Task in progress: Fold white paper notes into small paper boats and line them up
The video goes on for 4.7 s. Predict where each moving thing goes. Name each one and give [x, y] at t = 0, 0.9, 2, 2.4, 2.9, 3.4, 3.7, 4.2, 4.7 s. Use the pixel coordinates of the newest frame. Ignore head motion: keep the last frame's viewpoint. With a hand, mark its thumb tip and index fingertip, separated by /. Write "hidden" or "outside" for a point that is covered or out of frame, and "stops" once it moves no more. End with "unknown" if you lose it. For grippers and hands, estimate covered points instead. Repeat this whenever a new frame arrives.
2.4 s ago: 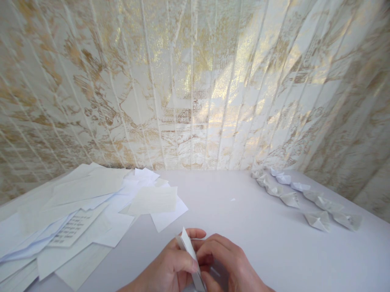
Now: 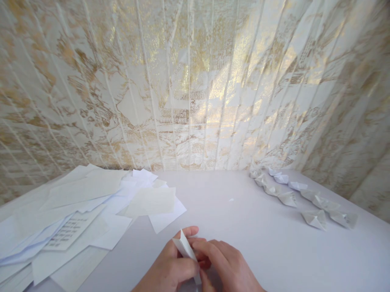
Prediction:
folded white paper note: [190, 255] [193, 257] [197, 253] [197, 254] [196, 254] [200, 255] stops
left hand: [198, 270]/[196, 233] [201, 245]/[194, 225] [201, 258]/[197, 263] [203, 257]/[190, 263] [201, 257]/[192, 263] [205, 259]/[198, 263] [203, 253]/[189, 253] [208, 258]/[202, 257] [198, 245]/[201, 236]
right hand: [203, 267]/[190, 249] [196, 268]/[202, 269] [200, 265]/[198, 254] [199, 267]/[199, 253] [205, 276]/[199, 252] [208, 266]/[201, 252] [207, 262]/[215, 262] [207, 267]/[217, 270] [210, 253]/[216, 253]

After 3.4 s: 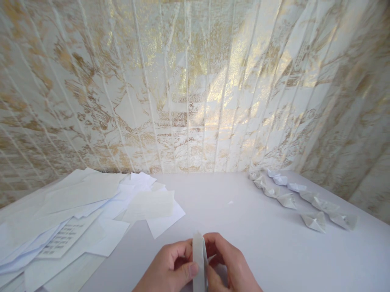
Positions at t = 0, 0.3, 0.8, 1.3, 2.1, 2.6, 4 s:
folded white paper note: [199, 261] [200, 261] [200, 263] [199, 260] [201, 271] [199, 274] [195, 279]
left hand: [204, 265]/[196, 270] [201, 259]/[187, 259] [206, 265]/[200, 263] [196, 251]/[200, 241] [200, 269]/[196, 264] [198, 266]/[193, 267] [188, 263]/[196, 274]
right hand: [207, 272]/[200, 257] [206, 268]/[214, 268] [206, 273]/[216, 276] [209, 258]/[214, 258] [211, 263]/[206, 270] [210, 269]/[202, 272] [208, 271]/[194, 278]

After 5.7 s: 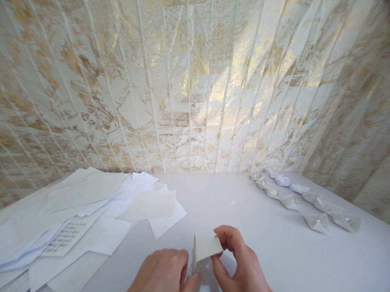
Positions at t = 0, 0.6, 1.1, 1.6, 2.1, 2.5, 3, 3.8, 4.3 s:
folded white paper note: [205, 251] [203, 269] [200, 272] [200, 275] [199, 274] [199, 273] [201, 263] [196, 263] [200, 257]
left hand: [193, 272]/[185, 290] [202, 266]/[196, 258] [199, 258]/[194, 261] [201, 256]/[195, 264] [192, 264]/[200, 271] [195, 262]/[200, 262] [206, 263]/[197, 250] [194, 265]/[200, 252] [198, 255]/[204, 258]
right hand: [219, 252]/[216, 234] [216, 260]/[214, 266] [216, 264]/[207, 266] [216, 270]/[204, 276] [212, 265]/[205, 274] [213, 261]/[206, 269] [218, 258]/[213, 265] [212, 272]/[202, 270] [212, 263]/[207, 272]

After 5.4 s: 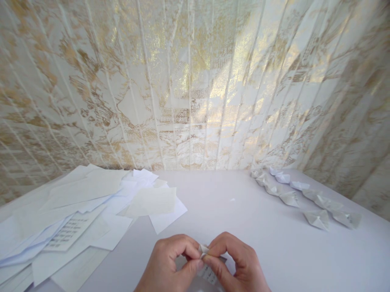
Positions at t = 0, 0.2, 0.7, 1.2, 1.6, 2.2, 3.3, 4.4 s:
folded white paper note: [205, 264] [204, 266] [201, 266] [203, 252] [204, 251] [204, 255] [201, 265] [205, 266]
left hand: [201, 259]/[200, 274] [200, 257]/[193, 272] [199, 254]/[193, 262] [197, 251]/[190, 257] [193, 252]/[188, 257] [198, 252]/[185, 261] [199, 246]/[198, 259] [202, 262]/[188, 272]
right hand: [207, 256]/[210, 266] [208, 255]/[210, 264] [207, 257]/[209, 266] [210, 258]/[212, 264] [212, 258]/[214, 263] [212, 248]/[219, 264] [208, 256]/[215, 265] [204, 254]/[213, 269]

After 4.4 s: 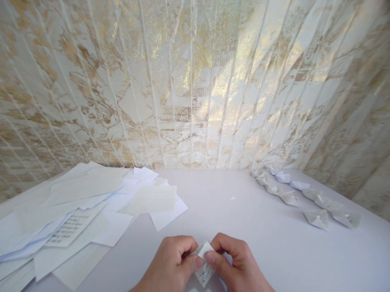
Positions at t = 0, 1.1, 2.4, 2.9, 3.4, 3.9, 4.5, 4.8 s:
folded white paper note: [205, 264] [198, 248] [203, 245] [205, 244] [204, 245] [204, 242] [203, 246] [202, 247]
left hand: [202, 260]/[188, 269] [204, 248]/[193, 254] [190, 238]/[197, 242] [190, 241]/[193, 243] [191, 243]/[194, 249] [191, 241]/[194, 243] [191, 240]/[189, 250] [197, 240]/[189, 247]
right hand: [204, 252]/[213, 266] [204, 250]/[216, 264] [210, 255]/[215, 249] [212, 251]/[220, 258] [211, 252]/[220, 261] [215, 246]/[220, 256] [211, 250]/[217, 264] [210, 247]/[217, 256]

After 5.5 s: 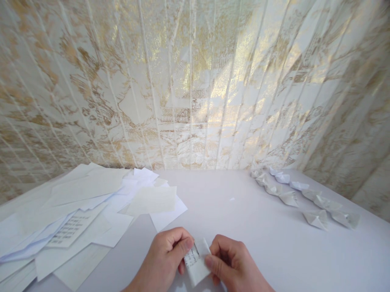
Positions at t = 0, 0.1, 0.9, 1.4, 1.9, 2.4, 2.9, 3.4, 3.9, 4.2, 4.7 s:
folded white paper note: [197, 261] [198, 258] [204, 243] [202, 240] [203, 245] [204, 244] [204, 244] [205, 243] [206, 247] [205, 248] [203, 250]
left hand: [196, 236]/[193, 255] [199, 237]/[196, 251] [195, 252]/[199, 237] [195, 250]/[199, 232] [194, 240]/[202, 236] [196, 249]/[203, 248] [193, 247]/[192, 253] [196, 240]/[188, 248] [198, 242]/[193, 239] [207, 250]/[204, 248] [205, 243]/[199, 252]
right hand: [202, 255]/[214, 268] [203, 251]/[213, 263] [212, 239]/[210, 241] [210, 250]/[208, 238] [207, 253]/[203, 241] [209, 252]/[200, 247] [208, 248]/[204, 244] [211, 239]/[216, 248] [211, 238]/[220, 252] [209, 241]/[218, 256] [208, 245]/[215, 257]

